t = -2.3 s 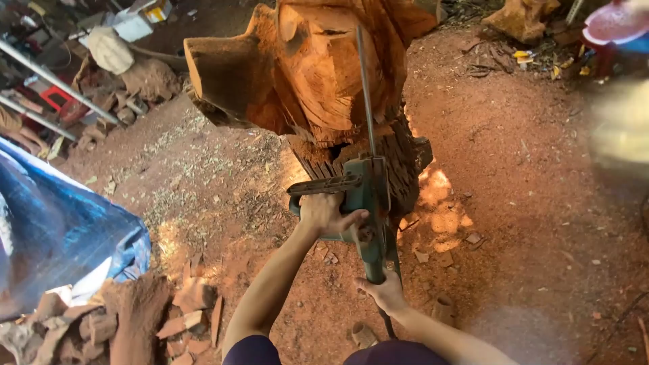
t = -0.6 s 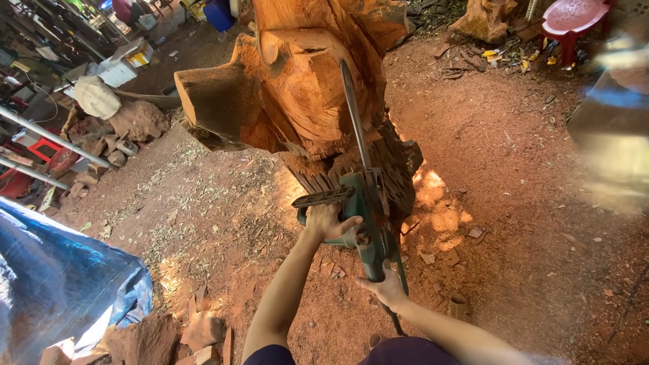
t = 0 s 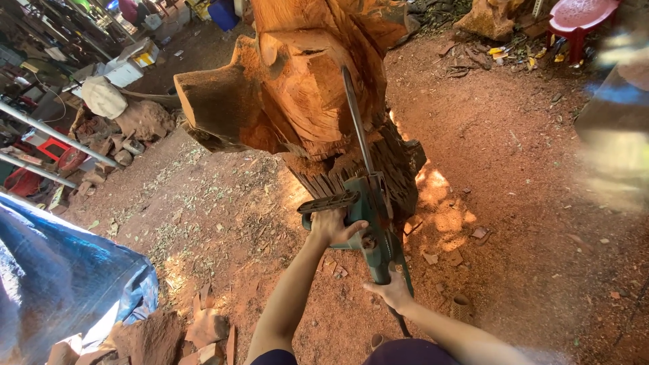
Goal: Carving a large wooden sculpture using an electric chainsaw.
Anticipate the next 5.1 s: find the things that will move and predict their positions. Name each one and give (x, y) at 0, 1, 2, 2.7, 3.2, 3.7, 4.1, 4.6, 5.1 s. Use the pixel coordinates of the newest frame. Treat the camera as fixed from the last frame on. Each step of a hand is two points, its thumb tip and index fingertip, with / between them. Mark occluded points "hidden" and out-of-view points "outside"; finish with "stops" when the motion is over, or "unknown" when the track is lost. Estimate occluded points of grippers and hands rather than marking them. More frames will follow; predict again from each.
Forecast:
green electric chainsaw: (364, 203) (367, 206) (386, 245) (462, 191) (486, 183) (506, 187) (524, 155) (516, 134) (482, 127)
left hand: (365, 222)/(338, 230) (368, 225)/(341, 230) (393, 267)/(381, 262) (505, 212)/(479, 198) (522, 208)/(493, 217) (532, 219)/(502, 217) (569, 166)/(535, 171) (572, 138)/(535, 148) (528, 122)/(503, 143)
right hand: (361, 286)/(378, 289) (368, 292)/(377, 293) (393, 327)/(401, 321) (518, 261)/(513, 251) (567, 247)/(565, 238) (586, 247)/(583, 225) (596, 208)/(601, 176) (593, 192)/(597, 191) (553, 179)/(567, 180)

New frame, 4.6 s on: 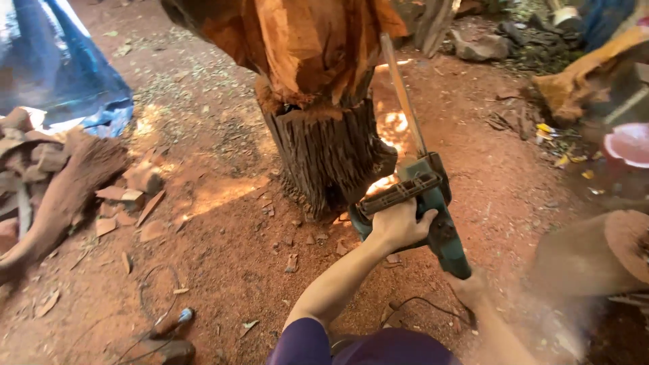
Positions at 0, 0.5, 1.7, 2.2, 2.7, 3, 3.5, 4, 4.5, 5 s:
green electric chainsaw: (422, 187) (394, 160) (402, 141) (406, 139) (416, 151) (418, 157) (419, 160) (415, 178) (396, 178) (398, 180)
left hand: (435, 214)/(412, 204) (414, 177)/(391, 181) (428, 152)/(405, 160) (430, 151)/(410, 158) (393, 193)/(373, 163) (372, 162)/(366, 179) (366, 167)/(368, 186) (370, 178)/(366, 199) (358, 169)/(351, 187) (360, 171)/(350, 188)
right hand: (443, 273)/(449, 275) (421, 241)/(428, 249) (436, 222)/(441, 227) (442, 222)/(448, 227) (459, 225)/(456, 223) (467, 223)/(467, 223) (468, 226)/(471, 228) (451, 241)/(457, 242) (443, 215)/(416, 235) (449, 217)/(421, 249)

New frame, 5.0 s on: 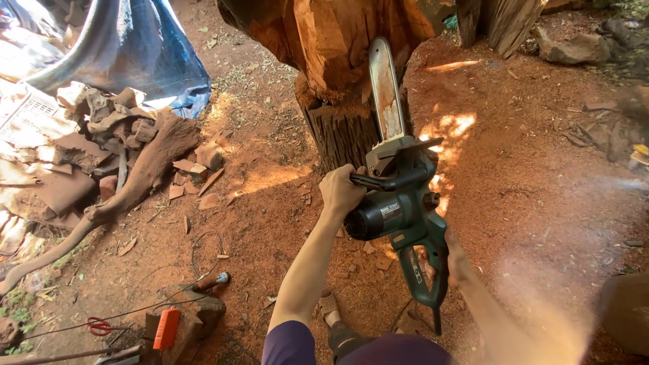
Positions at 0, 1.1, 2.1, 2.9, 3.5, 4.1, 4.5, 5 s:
green electric chainsaw: (402, 182) (396, 199) (403, 191) (397, 202) (439, 162) (442, 155) (440, 160) (434, 186)
left hand: (363, 169)/(352, 184) (377, 187)/(358, 198) (406, 202)/(374, 189) (395, 215)/(365, 201) (391, 167)/(380, 183) (388, 164)/(384, 180) (386, 168)/(382, 181) (384, 187)/(378, 198)
right hand: (451, 227)/(419, 256) (445, 240)/(412, 260) (453, 232)/(423, 242) (447, 240)/(421, 252) (499, 204)/(481, 231) (506, 192)/(494, 220) (503, 198)/(487, 223) (487, 237)/(484, 254)

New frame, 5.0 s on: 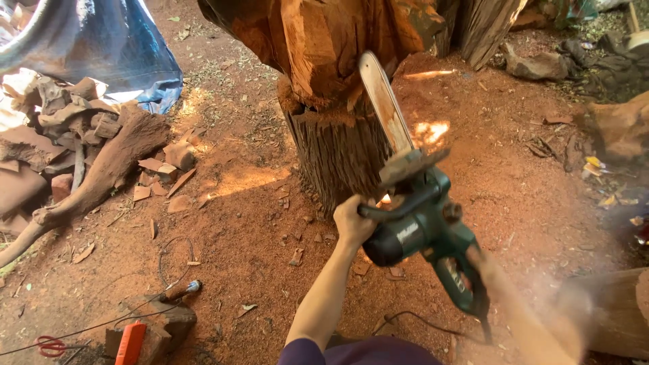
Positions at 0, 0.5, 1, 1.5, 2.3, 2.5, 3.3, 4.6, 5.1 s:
green electric chainsaw: (418, 198) (390, 200) (302, 192) (275, 151) (273, 140) (274, 142) (277, 148) stops
left hand: (370, 199)/(365, 211) (349, 238)/(332, 224) (272, 203)/(273, 194) (259, 162)/(239, 148) (253, 146)/(244, 136) (253, 150)/(248, 140) (261, 155)/(244, 139) (260, 157)/(245, 142) (260, 157)/(248, 147)
right hand: (466, 247)/(463, 264) (393, 294)/(396, 301) (254, 268)/(274, 257) (225, 223)/(235, 228) (224, 203)/(233, 210) (224, 204)/(233, 214) (230, 208)/(237, 213) (233, 208)/(240, 215) (237, 207)/(242, 216)

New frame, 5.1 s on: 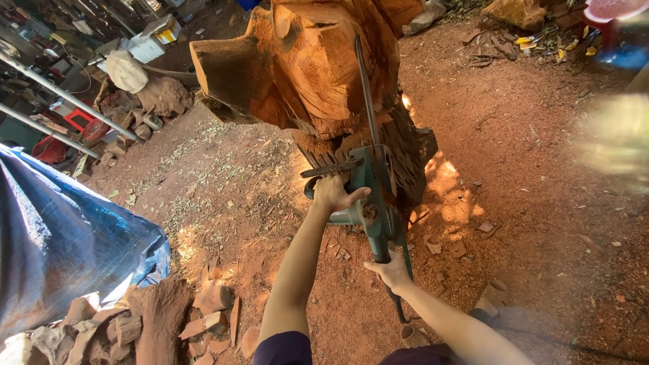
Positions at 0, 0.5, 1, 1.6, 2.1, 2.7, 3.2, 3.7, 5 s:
green electric chainsaw: (368, 176) (371, 179) (372, 186) (372, 185) (371, 177) (405, 207) (429, 224) (449, 217) (393, 164)
left hand: (366, 191)/(342, 195) (367, 195)/(344, 200) (372, 201)/(344, 204) (374, 199)/(344, 203) (372, 193)/(347, 196) (410, 225)/(384, 226) (443, 248)/(423, 236) (488, 228)/(462, 231) (417, 172)/(399, 188)
right hand: (363, 263)/(374, 266) (364, 268)/(375, 270) (367, 273)/(381, 276) (368, 272)/(383, 273) (367, 263)/(378, 266) (391, 297)/(401, 294) (452, 317)/(451, 298) (509, 287)/(520, 289) (461, 206)/(449, 232)

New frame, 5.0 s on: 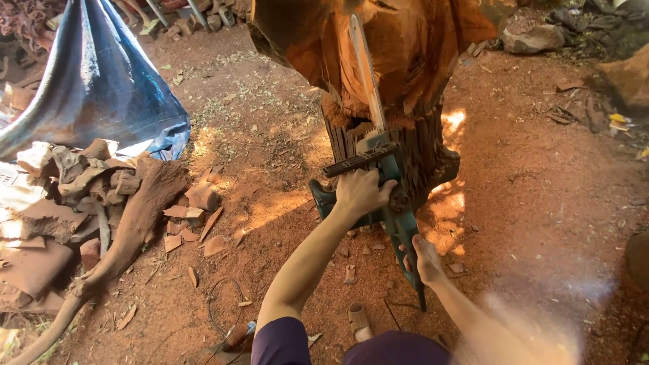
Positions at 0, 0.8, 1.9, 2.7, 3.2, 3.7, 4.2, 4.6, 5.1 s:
green electric chainsaw: (381, 166) (380, 165) (381, 171) (380, 183) (374, 159) (368, 158) (370, 163) (371, 168) (373, 169)
left hand: (393, 184)/(371, 189) (393, 185)/(372, 189) (392, 187)/(373, 191) (392, 198)/(372, 205) (384, 179)/(364, 181) (378, 175)/(358, 180) (379, 179)/(359, 185) (380, 183)/(360, 189) (381, 183)/(362, 191)
right hand: (419, 233)/(398, 249) (420, 232)/(397, 249) (420, 235)/(401, 252) (416, 249)/(406, 262) (413, 227)/(390, 243) (405, 226)/(383, 241) (407, 229)/(387, 245) (407, 234)/(387, 249) (410, 235)/(391, 252)

